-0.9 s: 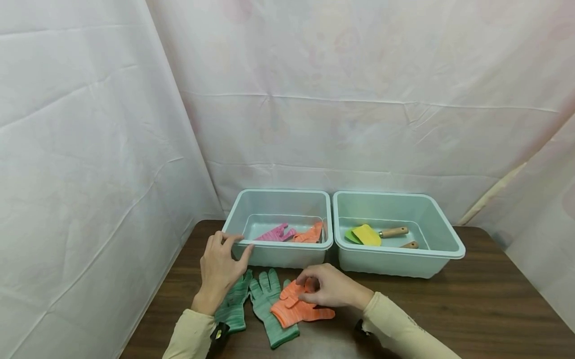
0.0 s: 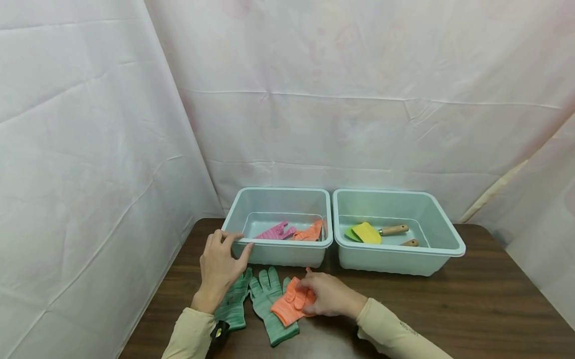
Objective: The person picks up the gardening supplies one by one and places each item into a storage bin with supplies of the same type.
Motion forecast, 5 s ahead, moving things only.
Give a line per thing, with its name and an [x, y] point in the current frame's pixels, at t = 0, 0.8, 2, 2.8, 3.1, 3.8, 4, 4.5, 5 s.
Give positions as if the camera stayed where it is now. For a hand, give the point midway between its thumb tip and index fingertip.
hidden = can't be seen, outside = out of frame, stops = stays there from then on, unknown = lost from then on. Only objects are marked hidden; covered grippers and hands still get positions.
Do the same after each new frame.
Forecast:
orange knit glove: [296, 302] [293, 301] [292, 290] [291, 286] [290, 282] [291, 274] [291, 273] [292, 264] [292, 256]
right hand: [298, 304] [302, 302] [300, 293] [299, 289] [299, 285] [300, 277] [299, 276] [302, 267] [302, 259]

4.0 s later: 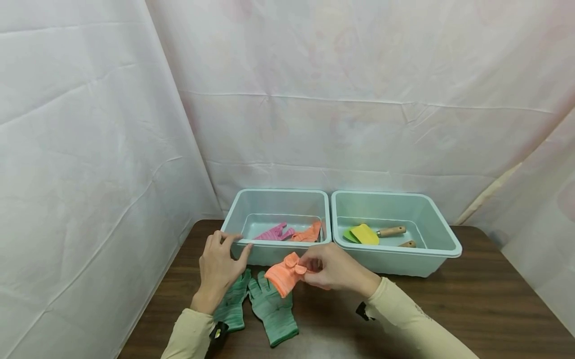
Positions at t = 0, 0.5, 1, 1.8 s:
orange knit glove: [290, 273] [291, 264] [292, 256] [293, 239]
right hand: [298, 276] [301, 268] [301, 259] [303, 244]

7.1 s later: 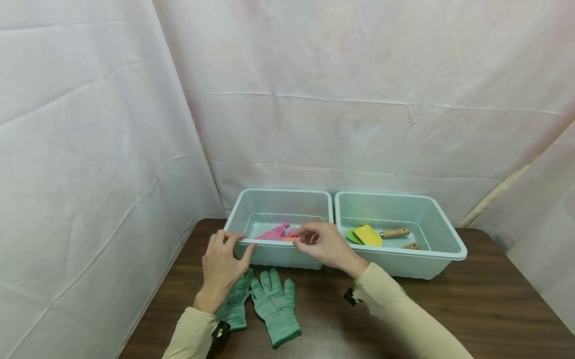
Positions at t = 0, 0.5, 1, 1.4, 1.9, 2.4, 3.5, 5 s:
right hand: [292, 244] [289, 255] [284, 269] [281, 281] [280, 289] [278, 294] [276, 305] [276, 312]

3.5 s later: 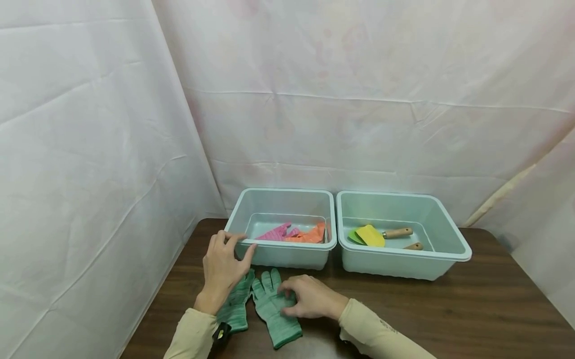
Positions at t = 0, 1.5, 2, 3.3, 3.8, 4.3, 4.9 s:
green knit glove: [277, 308] [278, 308] [278, 309] [278, 305] [277, 303] [276, 294] [275, 291]
right hand: [277, 306] [278, 313] [278, 314] [279, 306] [280, 303] [280, 295] [279, 292]

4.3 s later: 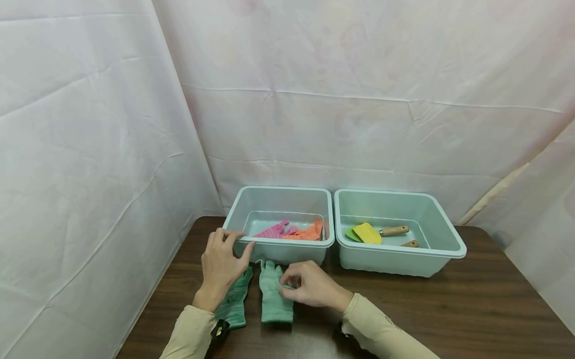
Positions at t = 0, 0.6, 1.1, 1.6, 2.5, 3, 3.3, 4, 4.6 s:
green knit glove: [275, 291] [274, 288] [273, 287] [272, 287] [273, 281] [275, 276] [277, 272] [278, 262] [282, 248]
right hand: [278, 292] [278, 289] [277, 289] [276, 290] [278, 284] [280, 278] [282, 272] [284, 261] [290, 247]

